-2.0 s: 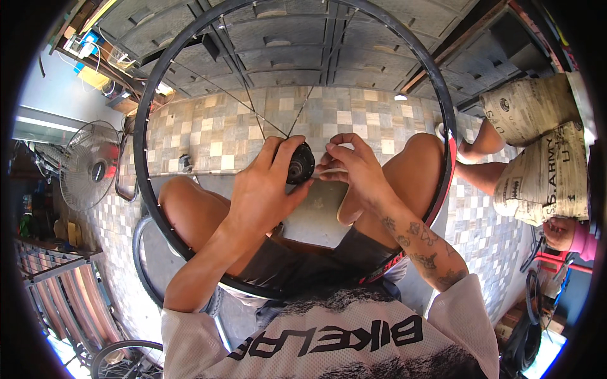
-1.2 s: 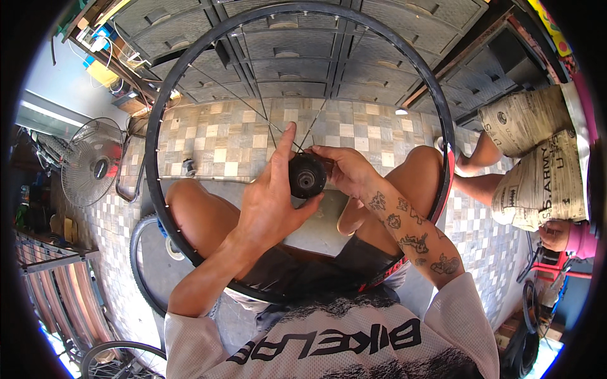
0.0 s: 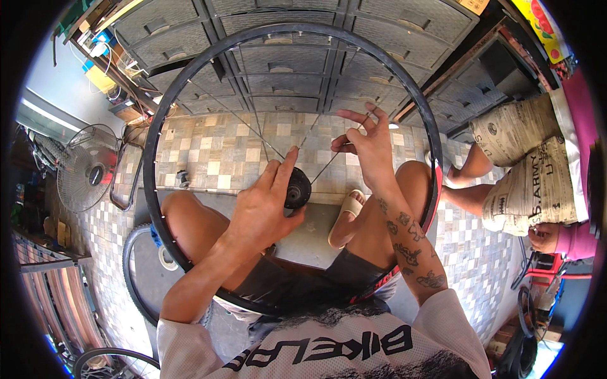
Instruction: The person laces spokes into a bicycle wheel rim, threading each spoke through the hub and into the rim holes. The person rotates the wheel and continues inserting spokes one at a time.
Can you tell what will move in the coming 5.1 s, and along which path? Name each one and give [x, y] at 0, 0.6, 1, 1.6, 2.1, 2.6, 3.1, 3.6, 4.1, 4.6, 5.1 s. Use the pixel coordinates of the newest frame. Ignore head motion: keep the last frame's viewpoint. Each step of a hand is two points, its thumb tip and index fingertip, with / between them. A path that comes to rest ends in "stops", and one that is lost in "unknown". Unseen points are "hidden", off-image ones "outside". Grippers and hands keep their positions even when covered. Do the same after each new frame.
thin metal spoke: [345, 142] [358, 179] [352, 143] [308, 140] [308, 98] [299, 85] [296, 85] [300, 82] stops
left hand: [299, 209]/[294, 148] [288, 211]/[287, 148] [296, 209]/[291, 148] [298, 156]/[287, 116] [308, 110]/[313, 110] [299, 110]/[293, 82] [296, 111]/[293, 84] [300, 109]/[298, 82] [300, 108]/[297, 81] [300, 107]/[298, 81] [302, 103]/[299, 78]
right hand: [353, 125]/[366, 107] [379, 167]/[392, 161] [368, 114]/[379, 93] [301, 100]/[292, 100] [324, 72]/[337, 59] [304, 38]/[293, 44] [298, 39]/[291, 43] [303, 39]/[296, 41] stops

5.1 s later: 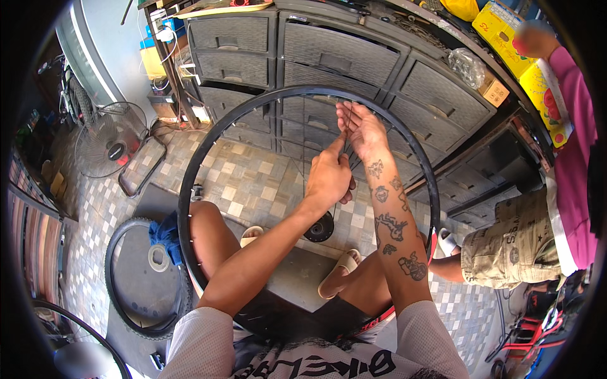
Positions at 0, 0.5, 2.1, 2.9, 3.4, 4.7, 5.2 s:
black and red bicycle rim: [309, 91] [309, 91] [309, 91] [309, 91] [309, 91] [320, 69] [261, 114]
thin metal spoke: [344, 140] [346, 141] [349, 144] [345, 137] [340, 143] [327, 125] hidden
left hand: [345, 157]/[346, 136] [346, 159]/[346, 136] [348, 161]/[348, 158] [342, 151]/[340, 149] [342, 158]/[340, 155] [204, 114]/[209, 131] [153, 225]/[162, 223]
right hand: [354, 102]/[346, 104] [351, 102]/[345, 107] [353, 103]/[348, 107] [350, 101]/[341, 101] [346, 105]/[341, 107] [445, 193]/[440, 192] [437, 154]/[434, 153]

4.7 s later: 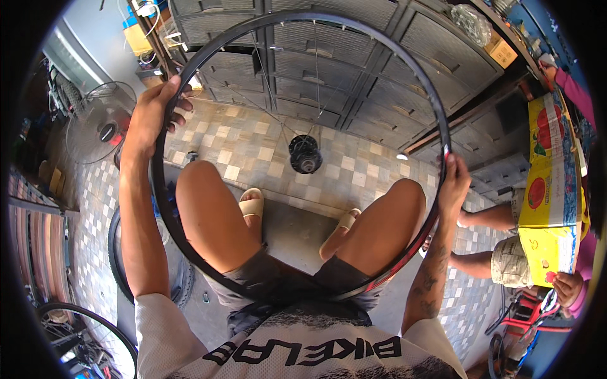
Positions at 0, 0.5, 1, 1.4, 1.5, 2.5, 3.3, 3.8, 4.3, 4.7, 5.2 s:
black and red bicycle rim: [303, 15] [253, 70] [274, 80] [275, 57] [278, 55] [341, 41] stops
black wheel hub: [304, 154] [304, 154] [304, 154] [304, 154] [304, 154] [304, 154] [306, 178] [314, 182] stops
thin metal spoke: hidden hidden hidden hidden hidden [285, 196] [315, 154] [307, 160] [317, 175] [342, 181] [345, 192]
left hand: [178, 77]/[188, 93] [142, 199]/[152, 196] [224, 247]/[215, 244] [215, 244]/[216, 247] [213, 245]/[213, 250] [275, 207]/[276, 207] [282, 169]/[289, 167] [291, 173]/[298, 173] [291, 173]/[298, 173] [294, 171]/[302, 171] [293, 169]/[300, 169]
right hand: [451, 155]/[446, 153] [443, 111]/[439, 110] [444, 111]/[446, 110] [434, 119]/[438, 114] [431, 118]/[434, 115] [300, 186]/[294, 184] [320, 133]/[316, 138] [304, 159]/[304, 160] [324, 188]/[320, 174] [363, 208]/[370, 198] [371, 239]/[384, 233]

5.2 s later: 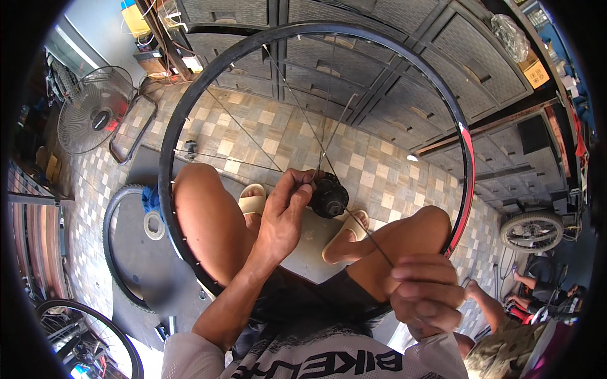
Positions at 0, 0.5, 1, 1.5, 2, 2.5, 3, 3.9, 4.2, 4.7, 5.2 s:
black wheel hub: [328, 196] [333, 205] [334, 215] [331, 212] stops
thin metal spoke: [374, 242] [377, 193] [377, 159] hidden hidden hidden hidden hidden hidden hidden hidden
thin metal spoke: hidden hidden hidden hidden [413, 180] [351, 184] [350, 189] [347, 216] [349, 223] [350, 221] [347, 208]
left hand: [306, 186]/[313, 186] [310, 193]/[320, 193] [312, 198]/[319, 198] [316, 199]/[321, 198] [321, 189]/[316, 174] [324, 194]/[316, 175] stops
right hand: [396, 296]/[414, 298] [490, 224]/[496, 204] [427, 108]/[423, 101] [352, 176]/[367, 158] [419, 144]/[402, 145] [357, 169]/[349, 174] [355, 175]/[348, 179] [346, 221]/[351, 210] [349, 227]/[354, 220] [348, 223]/[355, 212] [349, 207]/[350, 200]

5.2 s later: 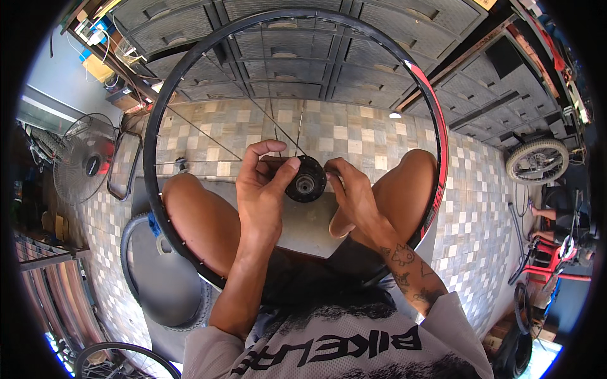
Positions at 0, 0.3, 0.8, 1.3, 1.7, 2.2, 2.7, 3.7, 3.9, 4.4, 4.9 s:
black wheel hub: [305, 180] [305, 179] [312, 178] [316, 177] [316, 177] [295, 181] [298, 182] [299, 187] [315, 185] [300, 158] [290, 161]
thin metal spoke: [328, 174] [384, 163] [432, 165] [411, 216] [332, 206] [315, 178] [315, 193] [358, 134] hidden hidden hidden
left hand: [295, 163]/[282, 146] [295, 163]/[282, 146] [300, 162]/[288, 146] [304, 160]/[291, 146] [304, 161]/[292, 147] [288, 167]/[275, 150] [293, 166]/[278, 149] [294, 172]/[287, 146] [308, 170]/[303, 146] [311, 191]/[305, 168] [223, 250]/[216, 249]
right hand: [331, 173]/[330, 166] [382, 155]/[379, 144] [367, 169]/[349, 175] [334, 187]/[332, 176] [325, 214]/[324, 200] [317, 200]/[341, 153] [320, 167]/[302, 178] [341, 146]/[345, 132] [335, 151]/[358, 123] [347, 117]/[336, 119] [336, 134]/[323, 133]

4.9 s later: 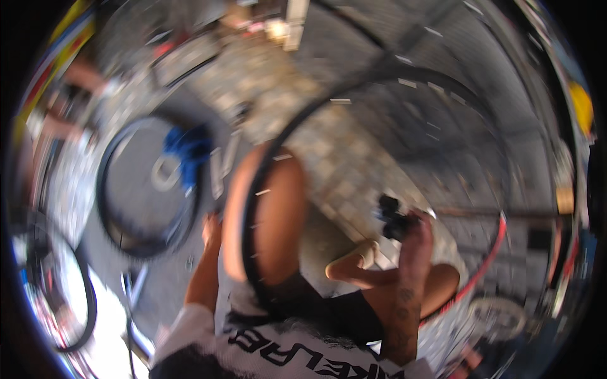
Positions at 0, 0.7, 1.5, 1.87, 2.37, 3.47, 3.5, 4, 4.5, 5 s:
black and red bicycle rim: [403, 72] [403, 72] [403, 72] [403, 72] [403, 72] [410, 84] stops
thin metal spoke: hidden [371, 235] [393, 244] [404, 252] [421, 225] [436, 187] [436, 187] [440, 184] [445, 185] [440, 182]
left hand: [220, 215]/[213, 208] [209, 207]/[202, 203] [198, 221]/[193, 220] [173, 192]/[175, 196] [420, 211]/[443, 205] [467, 115]/[468, 104] [468, 114]/[469, 104] stops
right hand: [425, 220]/[416, 210] [403, 225]/[386, 220] [401, 258]/[394, 243] [418, 254]/[407, 245] [434, 228]/[411, 218] [462, 152]/[453, 145] [463, 150]/[454, 143] [468, 146]/[456, 140] [471, 147]/[458, 141] [466, 145]/[454, 143]

